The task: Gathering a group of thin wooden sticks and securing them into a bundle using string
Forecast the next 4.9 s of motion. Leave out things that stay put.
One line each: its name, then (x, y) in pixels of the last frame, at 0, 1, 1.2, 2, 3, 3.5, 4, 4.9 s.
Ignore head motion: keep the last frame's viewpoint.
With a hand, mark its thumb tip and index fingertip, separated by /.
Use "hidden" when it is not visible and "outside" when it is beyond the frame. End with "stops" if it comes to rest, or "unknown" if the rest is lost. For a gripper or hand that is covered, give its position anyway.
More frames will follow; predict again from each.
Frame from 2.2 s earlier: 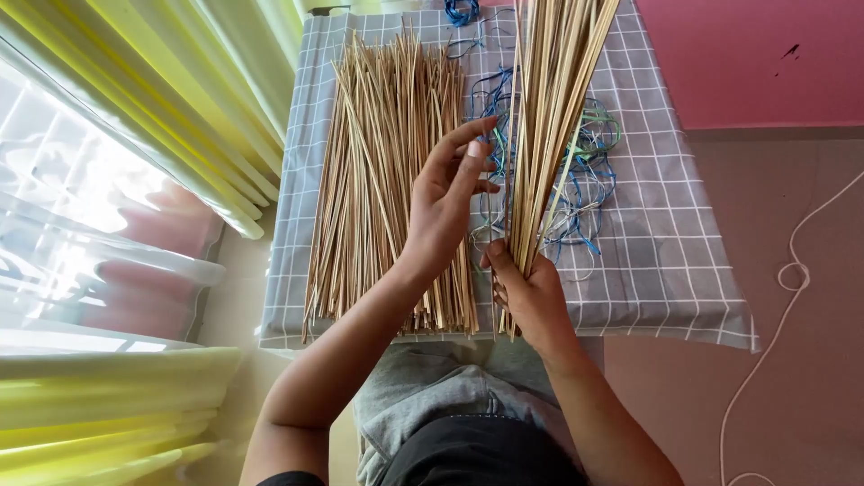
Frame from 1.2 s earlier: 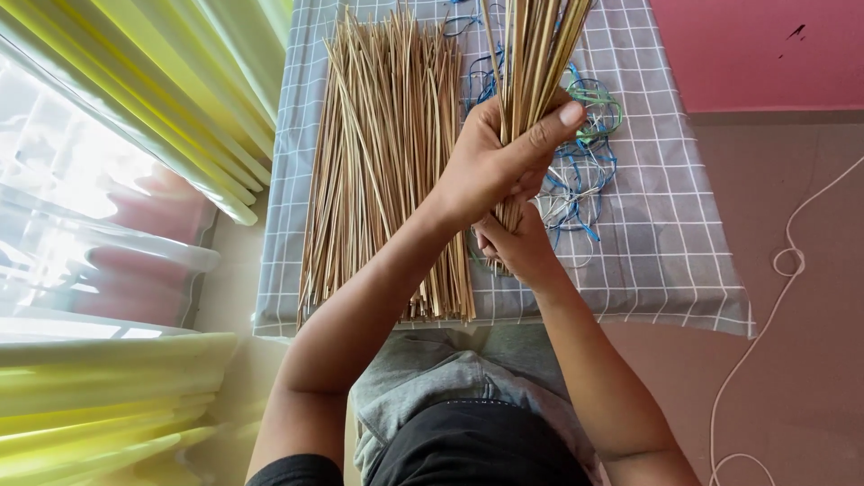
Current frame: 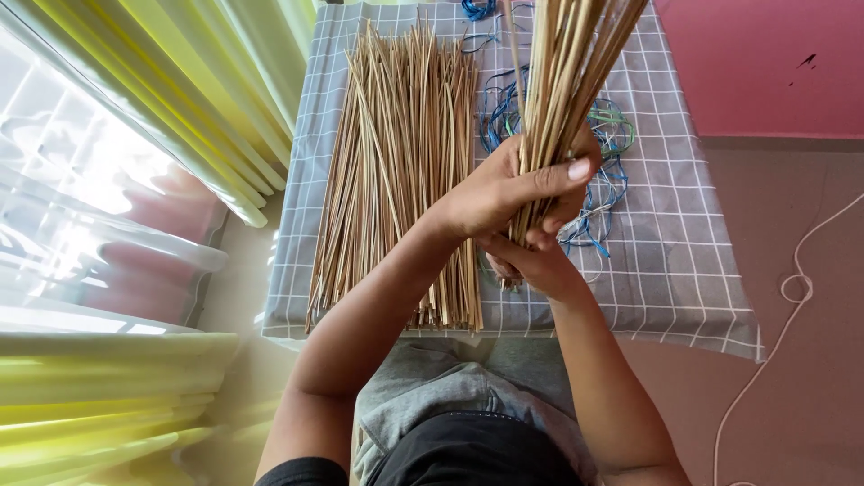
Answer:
bundle of thin wooden sticks: (562, 88) (571, 75) (577, 74) (593, 86) (605, 84) (609, 93) (601, 90) (242, 139)
left hand: (602, 163)/(580, 203) (583, 164)/(546, 211) (587, 174)/(547, 215) (588, 182)/(547, 223) (586, 200)/(545, 233) (590, 206)/(545, 240) (588, 195)/(543, 234) (279, 213)/(367, 173)
right hand: (481, 229)/(509, 273) (505, 265)/(512, 276) (509, 273)/(518, 284) (513, 280)/(524, 292) (514, 279)/(527, 293) (484, 252)/(502, 268) (468, 242)/(490, 261) (463, 279)/(478, 300)

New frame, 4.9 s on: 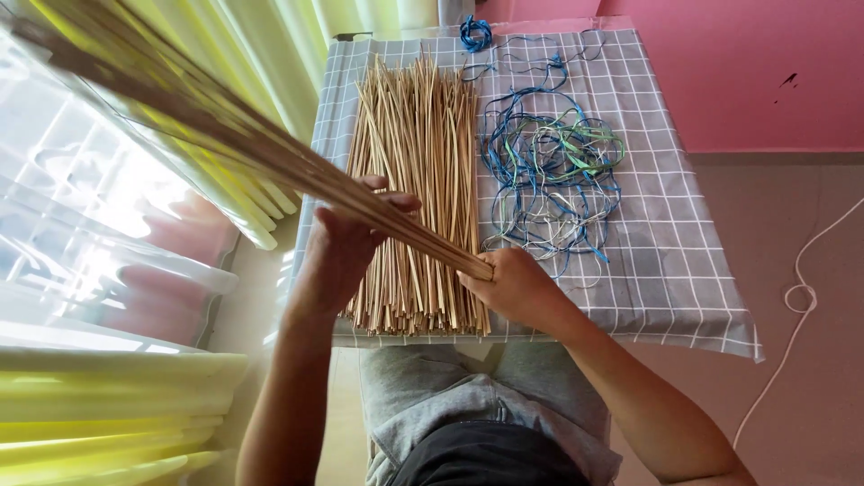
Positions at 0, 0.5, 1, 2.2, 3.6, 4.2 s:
bundle of thin wooden sticks: (277, 155) (278, 260) (299, 289) (298, 304) (298, 291) (301, 281)
left hand: (313, 212)/(384, 181) (454, 285)/(466, 255) (459, 310)/(449, 297) (475, 322)/(453, 314) (461, 299)/(450, 299) (453, 274)/(448, 277)
right hand: (469, 281)/(484, 300) (471, 310)/(491, 299) (482, 312)/(498, 297) (485, 304)/(499, 300) (487, 291)/(492, 280) (520, 248)/(489, 264)

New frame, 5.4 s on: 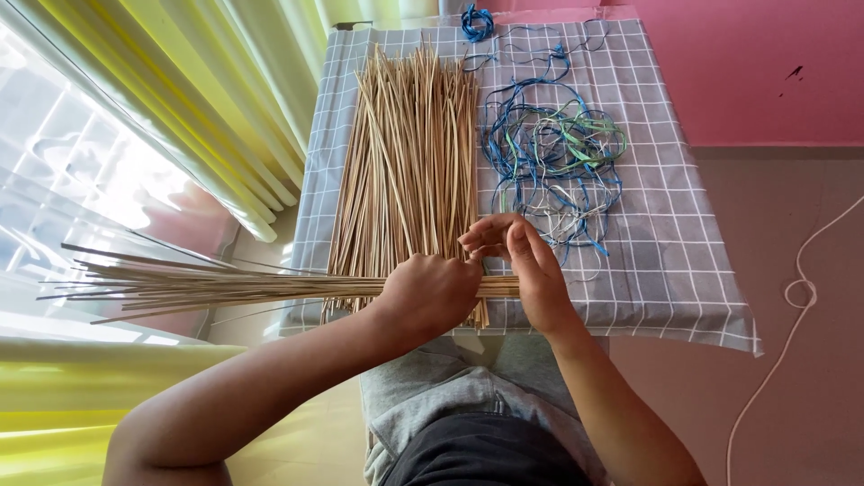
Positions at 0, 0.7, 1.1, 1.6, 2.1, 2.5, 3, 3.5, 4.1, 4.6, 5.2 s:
bundle of thin wooden sticks: (297, 286) (292, 278) (303, 276) (294, 283) (307, 317) (306, 320) (306, 309) (306, 311) (308, 309) (309, 302) (347, 281)
left hand: (471, 281)/(458, 289) (464, 273)/(449, 277) (457, 265)/(445, 273) (462, 280)/(450, 285) (481, 317)/(456, 308) (477, 317)/(449, 311) (478, 314)/(448, 306) (485, 312)/(457, 307) (480, 319)/(452, 311) (461, 289)/(443, 292) (479, 325)/(506, 314)
right hand: (523, 226)/(473, 228) (467, 294)/(473, 261) (527, 243)/(493, 239) (482, 266)/(493, 284) (493, 270)/(504, 303) (493, 273)/(504, 304) (498, 272)/(508, 301) (502, 271)/(510, 303) (501, 271)/(512, 305) (539, 230)/(497, 245) (491, 197)/(497, 201)

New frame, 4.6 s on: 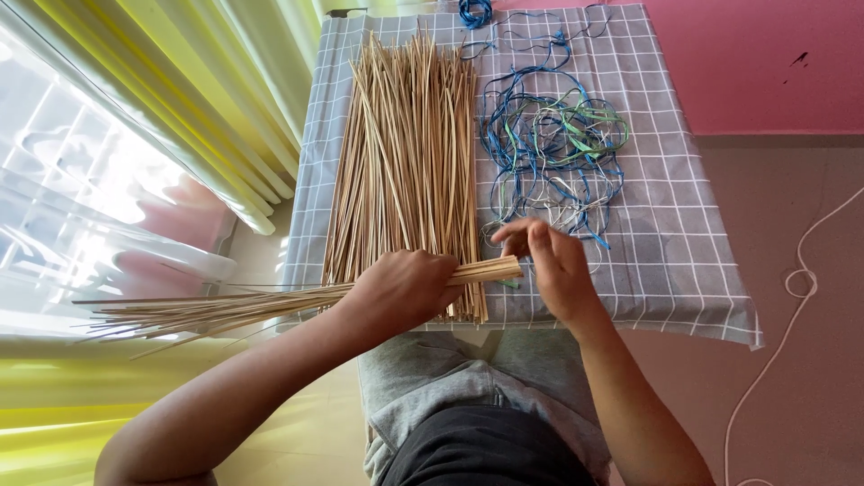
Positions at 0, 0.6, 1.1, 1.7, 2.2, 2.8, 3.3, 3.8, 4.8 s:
bundle of thin wooden sticks: (304, 300) (343, 278) (290, 285) (293, 283) (380, 256) (345, 257) (343, 250) (320, 237) (91, 248)
flat white string: hidden hidden (540, 223) (558, 197) (556, 199) (531, 216) (503, 218) (472, 182) (264, 137)
thin white string: hidden hidden (573, 249) (575, 230) (592, 216) (605, 212) (638, 259) (646, 248) (642, 234)
left hand: (460, 285)/(442, 288) (479, 322)/(507, 311) (432, 279)/(435, 269) (437, 268)/(437, 256) (533, 254)/(522, 185) (460, 262)/(451, 258) (431, 235)/(417, 238) (378, 204)/(367, 211) (32, 130)/(72, 168)
right hand: (541, 225)/(497, 240) (491, 190)/(497, 193) (573, 167)/(577, 169) (585, 168)/(581, 162) (584, 172)/(579, 148) (633, 164)/(633, 143) (659, 167)/(664, 155) (686, 177)/(684, 178) (691, 173)/(684, 196)

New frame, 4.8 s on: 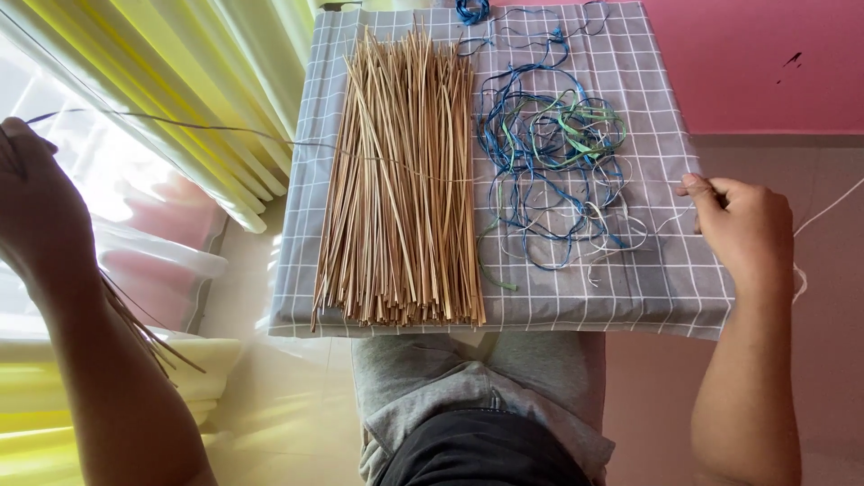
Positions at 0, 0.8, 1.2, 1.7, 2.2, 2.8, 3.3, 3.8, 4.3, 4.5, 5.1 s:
bundle of thin wooden sticks: (74, 250) (218, 217) (280, 237) (367, 251) (364, 261) (361, 281) (357, 288) (358, 290) (357, 290) (356, 290) (351, 293)
flat white string: (257, 134) (332, 141) (382, 180) (475, 275) (538, 319) (526, 261) (500, 229) (504, 233) (504, 234) (503, 237) (504, 259)
thin white string: (641, 236) (642, 167) (630, 181) (634, 197) (639, 219) stops
left hand: (8, 126)/(53, 166) (255, 165)/(236, 201) (326, 207)/(311, 217) (438, 252)/(442, 219) (450, 259)/(458, 229) (499, 280)/(479, 239) (517, 271)/(498, 242) (513, 274)/(511, 235) (508, 269)/(500, 233) (511, 277)/(505, 232) (494, 264)/(483, 248)
right hand: (692, 175)/(684, 198) (748, 47)/(742, 9) (677, 112)/(674, 101) (580, 176)/(574, 139) (511, 253)/(499, 247) (559, 219)/(547, 215) (497, 266)/(495, 268) (502, 264)/(502, 263) (501, 262)/(495, 266) (498, 263)/(494, 258) (533, 258)/(504, 248)

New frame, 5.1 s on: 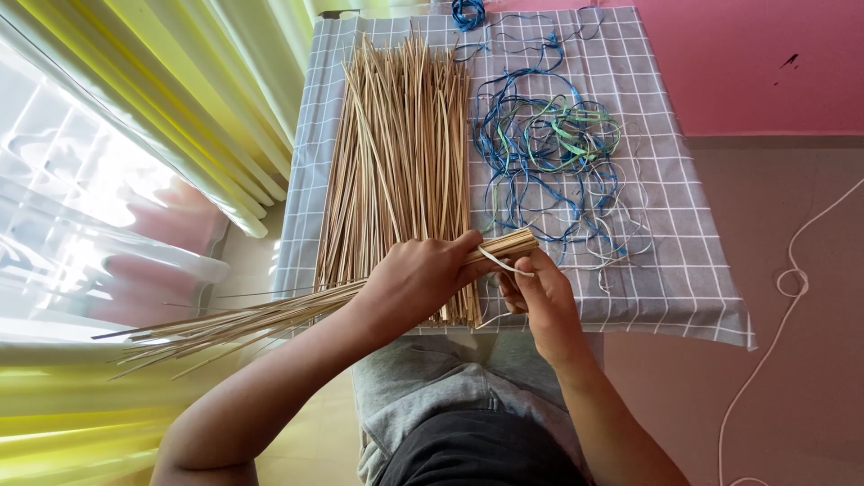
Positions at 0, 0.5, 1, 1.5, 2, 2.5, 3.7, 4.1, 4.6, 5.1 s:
bundle of thin wooden sticks: (344, 296) (345, 297) (346, 308) (348, 304) (346, 309) (336, 302) (322, 288) (327, 301) (319, 277) (316, 293)
flat white string: (497, 262) (502, 269) (499, 251) (505, 255) (504, 254) (500, 260) (501, 266) (514, 303) (490, 244) (501, 291)
left hand: (485, 267)/(475, 250) (485, 277)/(477, 255) (500, 271)/(477, 284) (499, 275)/(474, 286) (500, 263)/(480, 284) (481, 261)/(464, 277) (486, 272)/(468, 273) (512, 312)/(492, 296) (479, 248)/(458, 250) (500, 306)/(482, 284)
right hand: (524, 261)/(496, 250) (521, 236)/(502, 253) (530, 249)/(513, 265) (531, 251)/(516, 262) (530, 244)/(516, 258) (516, 287)/(507, 280) (527, 281)/(519, 276) (507, 275)/(503, 271) (500, 281)/(491, 268) (504, 262)/(496, 258)

